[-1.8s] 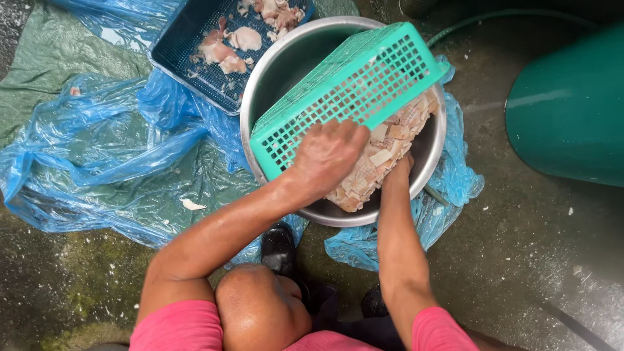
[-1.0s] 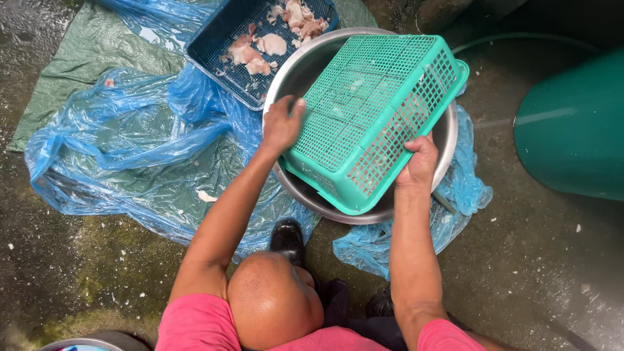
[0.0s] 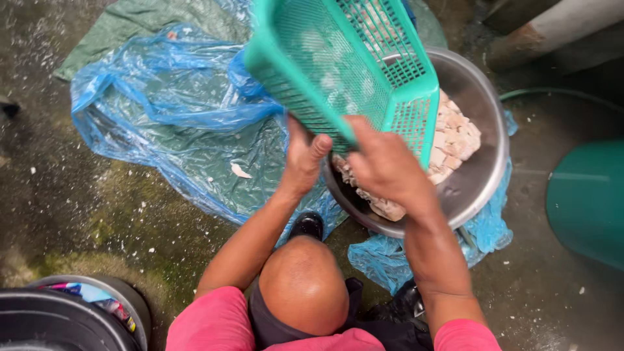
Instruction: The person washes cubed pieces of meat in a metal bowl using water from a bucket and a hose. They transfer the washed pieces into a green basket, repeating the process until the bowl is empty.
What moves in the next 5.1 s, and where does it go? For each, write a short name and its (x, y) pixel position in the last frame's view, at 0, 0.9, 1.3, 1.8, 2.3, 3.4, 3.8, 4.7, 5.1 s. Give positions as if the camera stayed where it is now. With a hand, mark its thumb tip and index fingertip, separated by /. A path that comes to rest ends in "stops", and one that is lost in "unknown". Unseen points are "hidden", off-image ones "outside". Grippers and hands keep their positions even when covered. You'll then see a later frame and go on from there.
green plastic mesh basket: (346, 73) (229, 147) stops
large green bucket: (592, 203) (592, 203) (592, 203) (592, 203) (592, 203) (605, 244) outside (621, 235) (604, 219)
left hand: (321, 140)/(303, 95) (180, 155)/(183, 146) (274, 129)/(268, 115) (526, 140)/(530, 117) outside outside outside outside (561, 146)/(564, 110)
right hand: (357, 155)/(343, 120) (289, 141)/(284, 132) (340, 133)/(341, 126) (532, 142)/(534, 136) outside outside outside outside outside

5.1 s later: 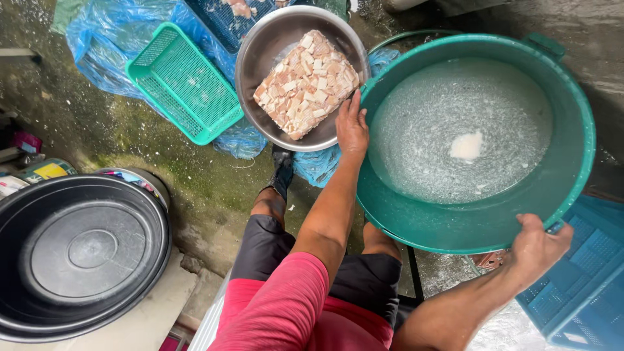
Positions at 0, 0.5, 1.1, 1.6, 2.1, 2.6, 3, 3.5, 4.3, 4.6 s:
large green bucket: (474, 141) (424, 126) (410, 119) (401, 114) (395, 112) (395, 109) (402, 111) (424, 139) (549, 191) (544, 192)
left hand: (363, 110)/(358, 90) (329, 110)/(316, 95) (324, 113)/(305, 100) (316, 121)/(296, 108) (308, 135)/(290, 121) (315, 145)/(298, 131) (318, 146)/(300, 133) (328, 121)/(300, 112) (505, 158)/(505, 128) (562, 193)/(590, 163)
right hand: (523, 216)/(545, 210) (449, 195)/(471, 194) (404, 175)/(426, 175) (390, 172)/(413, 170) (375, 172)/(399, 170) (371, 171)/(395, 173) (383, 178)/(404, 180) (445, 209)/(468, 206) (592, 255)/(596, 248) (595, 264)/(620, 267)

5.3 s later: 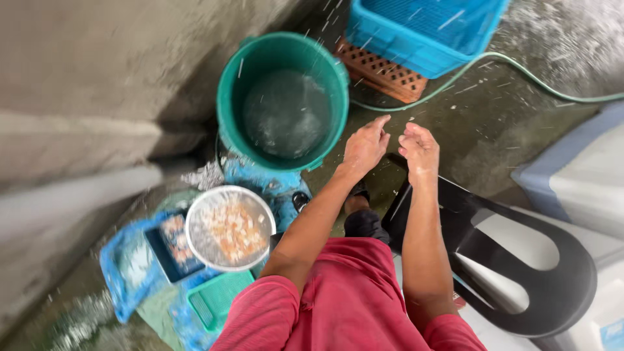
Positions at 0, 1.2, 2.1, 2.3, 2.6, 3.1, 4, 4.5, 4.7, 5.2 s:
left hand: (386, 136)/(387, 117) outside outside outside outside outside outside outside outside outside
right hand: (403, 137)/(407, 126) outside outside outside outside outside outside outside outside outside

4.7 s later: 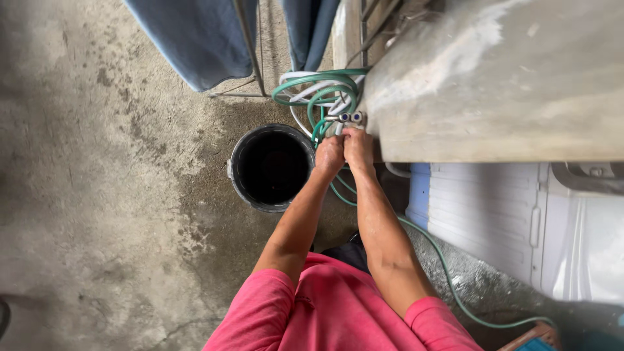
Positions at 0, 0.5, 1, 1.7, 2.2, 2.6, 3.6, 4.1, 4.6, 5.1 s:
left hand: (346, 143)/(347, 139) (393, 202)/(396, 195) outside outside outside outside outside outside outside outside
right hand: (347, 131)/(346, 128) (397, 188)/(393, 182) outside outside outside outside outside outside outside outside

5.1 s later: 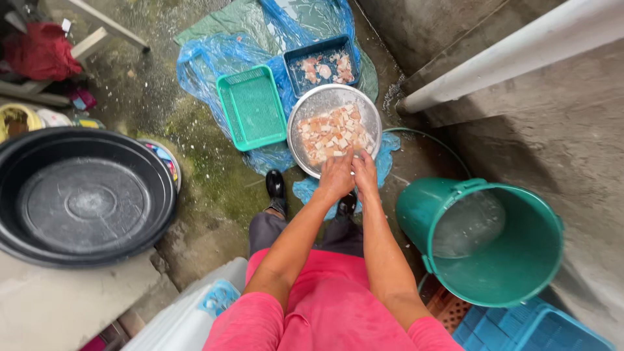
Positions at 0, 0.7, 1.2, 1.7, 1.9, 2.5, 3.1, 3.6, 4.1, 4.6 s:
block of cubed meat: (333, 134) (335, 135) (339, 143) (340, 136) (339, 135) (333, 119) (333, 129) (331, 139) (334, 140) (328, 142)
left hand: (354, 176)/(351, 147) (341, 134)/(335, 107) (336, 125)/(331, 123) (342, 123)/(339, 105) (343, 112)/(342, 106) (333, 108)/(338, 108) (329, 124)/(328, 100) (331, 128)/(336, 118) (338, 121)/(343, 100) (340, 130)/(347, 109)
right hand: (354, 160)/(362, 153) (346, 133)/(367, 144) (369, 139)/(366, 135) (362, 134)/(363, 134) (352, 130)/(358, 130) (351, 133)/(354, 130) (354, 130)/(364, 126) (345, 123)/(354, 119) (356, 129)/(368, 122) (344, 120)/(349, 118)

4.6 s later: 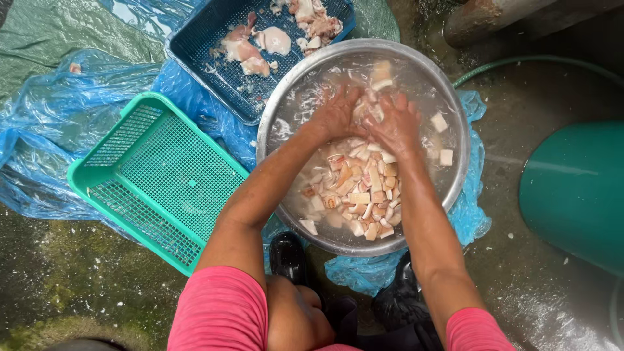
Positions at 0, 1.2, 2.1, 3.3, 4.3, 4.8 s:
block of cubed meat: (358, 174) (356, 146) (368, 166) (355, 160) (372, 161) (366, 155)
handful of meat cubes: hidden hidden (319, 127) (209, 184) stops
left hand: (374, 139)/(362, 87) (340, 92)/(340, 57) (307, 149)/(314, 118) (346, 131)/(342, 114) (332, 120)/(328, 100) (344, 107)/(297, 78)
right hand: (368, 115)/(374, 103) (378, 90)/(393, 55) (313, 140)/(307, 125) (373, 132)/(379, 122) (420, 132)/(422, 120) (415, 108)/(419, 99)

